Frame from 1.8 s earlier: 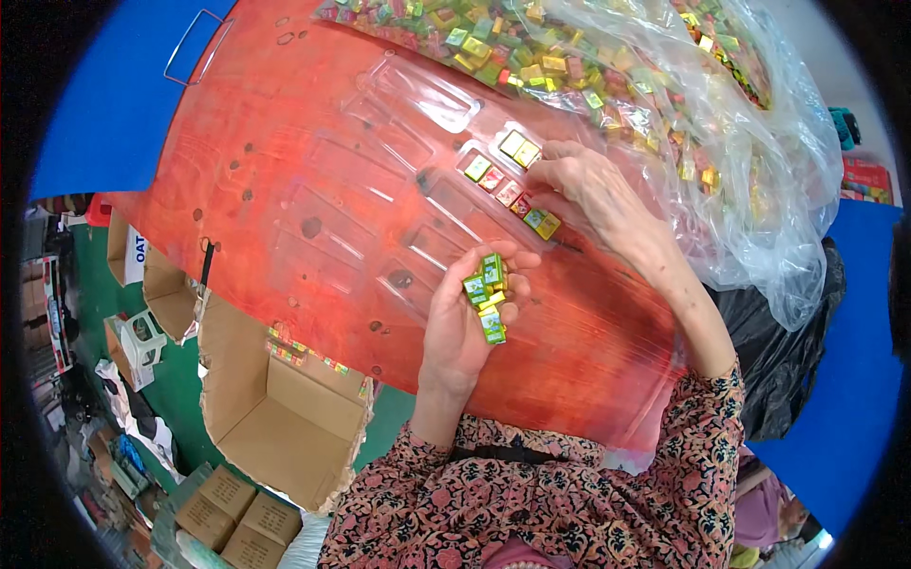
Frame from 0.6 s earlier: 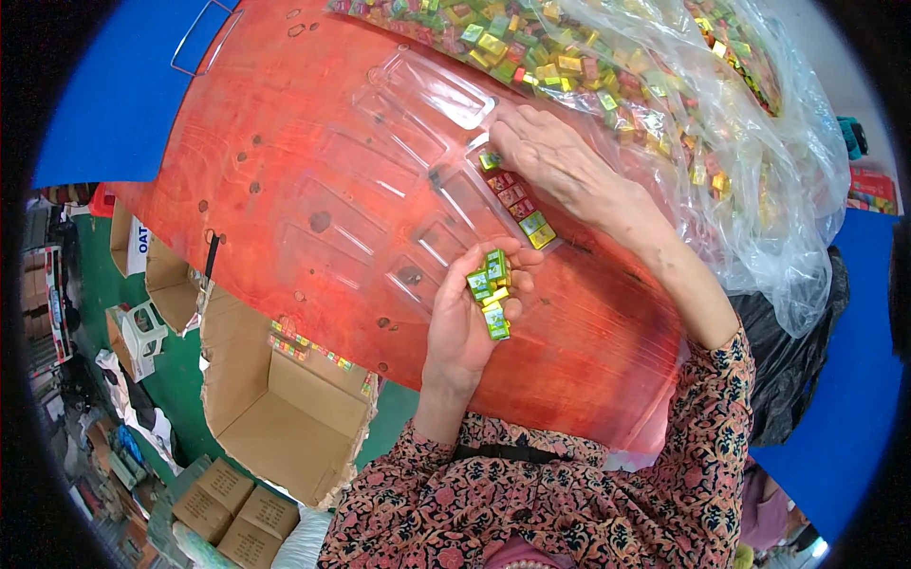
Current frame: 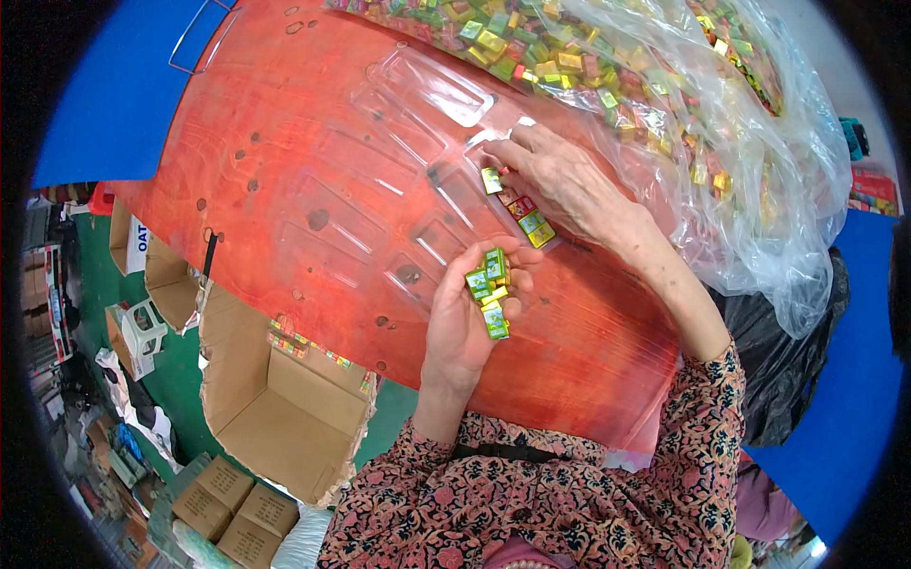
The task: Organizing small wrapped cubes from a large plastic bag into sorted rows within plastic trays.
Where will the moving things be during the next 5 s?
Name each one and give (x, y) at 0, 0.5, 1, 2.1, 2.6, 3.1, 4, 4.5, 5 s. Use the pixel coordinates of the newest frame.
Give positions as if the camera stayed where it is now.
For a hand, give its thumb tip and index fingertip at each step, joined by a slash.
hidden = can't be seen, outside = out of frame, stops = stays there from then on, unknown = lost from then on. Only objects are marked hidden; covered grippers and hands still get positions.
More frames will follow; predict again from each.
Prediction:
handful of green and yellow wrapped cubes: (491, 292) (491, 291) (492, 289) (515, 286) (513, 286) (511, 286) (514, 286) (431, 296) (446, 337)
green wrapped cube: (491, 179) (494, 185) hidden (499, 179) (498, 185) (496, 187) (508, 186) stops
left hand: (470, 245)/(512, 239) (469, 245)/(511, 239) (473, 244)/(517, 234) (497, 243)/(535, 234) (496, 241)/(534, 234) (495, 243)/(531, 235) (496, 244)/(533, 235) (400, 259)/(442, 237) (414, 302)/(453, 282)
right hand: (514, 175)/(502, 156) (511, 190)/(504, 167) (536, 191)/(510, 171) (515, 174)/(516, 160) (516, 173)/(514, 165) (515, 176)/(515, 167) (511, 174)/(494, 161) (532, 241)/(534, 204) (552, 232)/(549, 207)

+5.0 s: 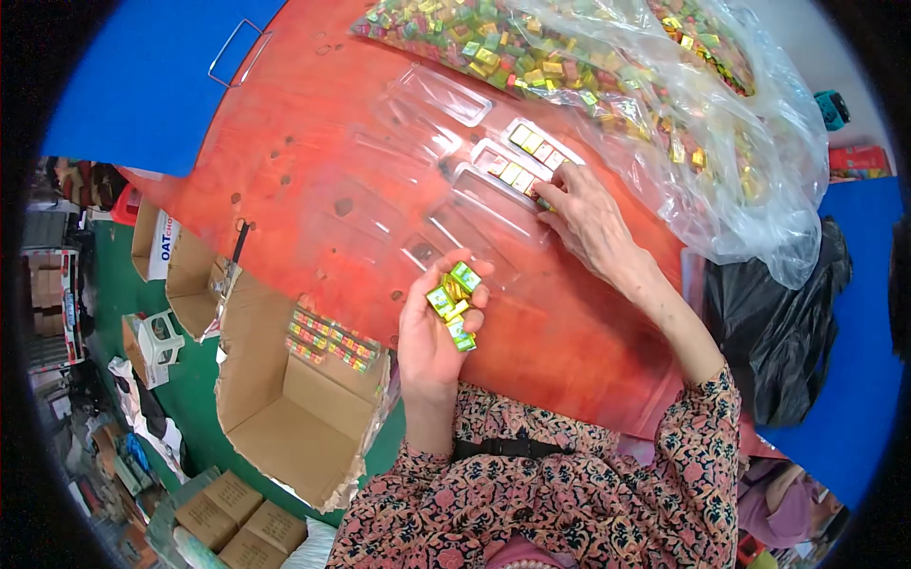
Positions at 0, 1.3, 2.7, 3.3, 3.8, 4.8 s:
handful of green and yellow wrapped cubes: (454, 302) (476, 314) (472, 305) (475, 307) (474, 302) (456, 307)
yellow wrapped cube: hidden (494, 293) hidden (482, 164) stops
green wrapped cube: hidden hidden hidden hidden (492, 273) (495, 203)
left hand: (425, 269)/(460, 251) (443, 277)/(491, 255) (455, 270)/(487, 266) (463, 270)/(494, 267) (449, 268)/(487, 251) (433, 272)/(474, 252)
right hand: (550, 215)/(545, 192) (517, 323)/(511, 301) (491, 155)/(483, 147) (496, 162)/(491, 155) (502, 264)/(495, 255) (507, 198)/(510, 190)

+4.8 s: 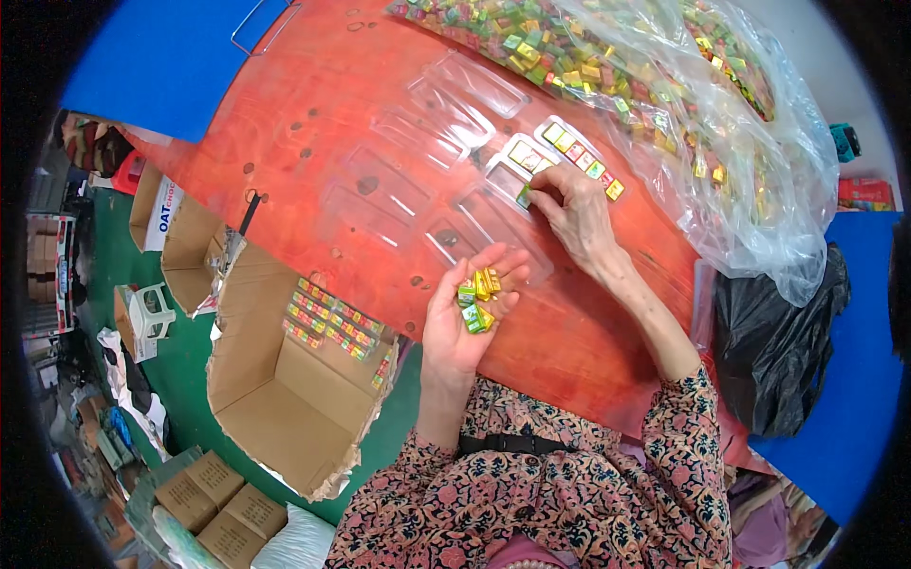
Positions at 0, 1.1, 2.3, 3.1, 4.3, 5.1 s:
handful of green and yellow wrapped cubes: (478, 297) (499, 305) (495, 297) (500, 295) hidden hidden
large clear plastic bag of cubes: (668, 102) (668, 102) (668, 102) (668, 102) (660, 85) (664, 93)
left hand: (457, 259)/(500, 243) (467, 250)/(522, 237) (486, 254)/(522, 250) (487, 254)/(515, 250) (690, 77)/(691, 88) (687, 76)/(687, 80)
right hand: (536, 193)/(539, 185) (527, 297)/(509, 266) (555, 215)/(555, 201) (741, 109)/(773, 95) (723, 144)/(734, 140) (719, 89)/(725, 98)

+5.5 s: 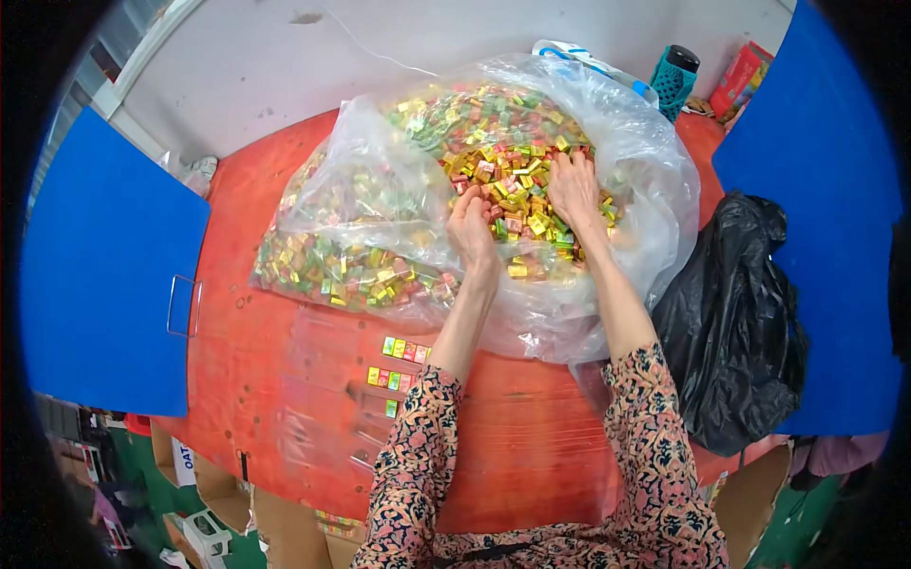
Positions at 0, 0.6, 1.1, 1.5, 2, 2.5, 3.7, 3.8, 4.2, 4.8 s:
handful of red and yellow wrapped cubes: hidden hidden hidden (495, 167) (463, 195) (473, 205) (480, 439) (478, 441) (490, 466) (488, 468)
green wrapped cube: hidden hidden hidden hidden hidden hidden (497, 463) (496, 466) (506, 479) (503, 490)
left hand: (476, 198)/(481, 187) (462, 180)/(481, 180) (506, 169)/(504, 164) (469, 166)/(485, 156) (429, 184)/(453, 168) (428, 191)/(456, 172) (434, 409)/(477, 385) (434, 413)/(477, 389) (452, 431)/(487, 424) (456, 437)/(488, 425)
right hand: (552, 165)/(559, 164) (528, 148)/(546, 148) (533, 147)/(539, 154) (489, 162)/(498, 160) (472, 164)/(465, 144) (515, 182)/(506, 176) (538, 230)/(539, 213) (539, 232)/(542, 212) (491, 455)/(477, 443) (452, 410)/(452, 407)

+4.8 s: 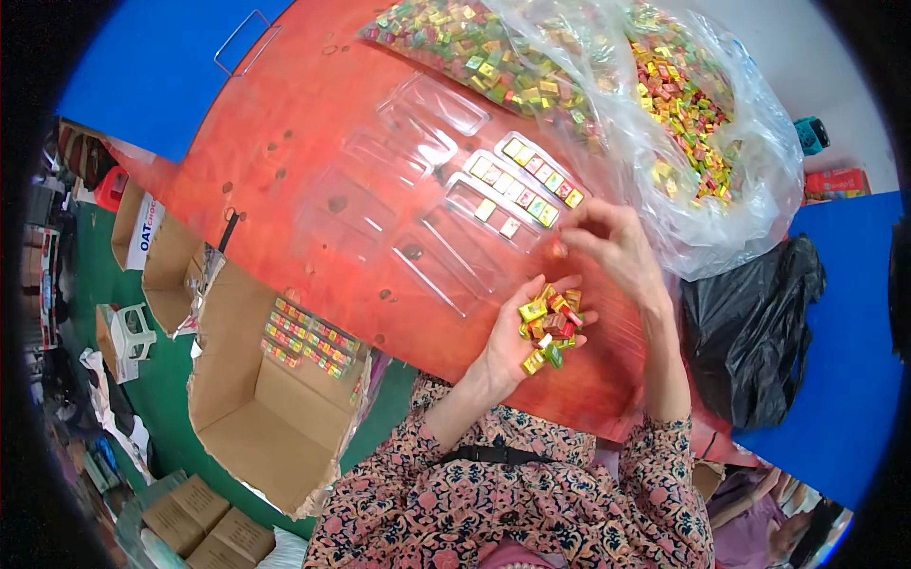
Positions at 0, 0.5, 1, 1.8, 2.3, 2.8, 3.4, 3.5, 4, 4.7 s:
red wrapped cube: (558, 248) (497, 219) stops
green wrapped cube: (554, 357) (550, 378) (550, 378) (581, 348) (604, 329) (619, 291) (609, 297) (609, 298) (570, 219) (546, 227)
red wrapped cube: hidden hidden hidden hidden hidden hidden hidden (575, 301) (541, 232) (516, 233)
right hand: (563, 241)/(562, 239) (509, 206)/(513, 207) (558, 203)/(562, 199) (587, 353)/(597, 341) (601, 338)/(612, 321) (621, 295)/(615, 279) (582, 298)/(586, 282) (586, 300)/(591, 287) (553, 223)/(553, 215) (529, 227)/(532, 218)

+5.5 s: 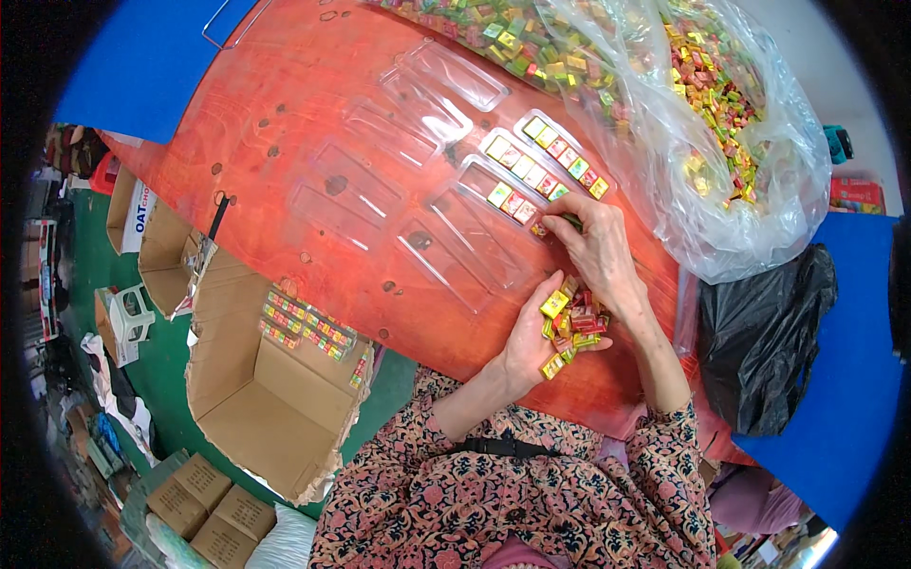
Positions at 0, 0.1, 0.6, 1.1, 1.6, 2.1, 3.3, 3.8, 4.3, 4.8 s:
green wrapped cube: (572, 219) (573, 219) (564, 215) (560, 217) (556, 219) (541, 214) (528, 222) stops
right hand: (554, 220)/(554, 213) (554, 219)/(554, 212) (544, 217)/(547, 209) (552, 227)/(547, 216) (564, 207)/(547, 204) (552, 206)/(553, 200) (558, 238)/(565, 232) (548, 235)/(569, 236) (554, 235)/(568, 230) (539, 212)/(494, 168)

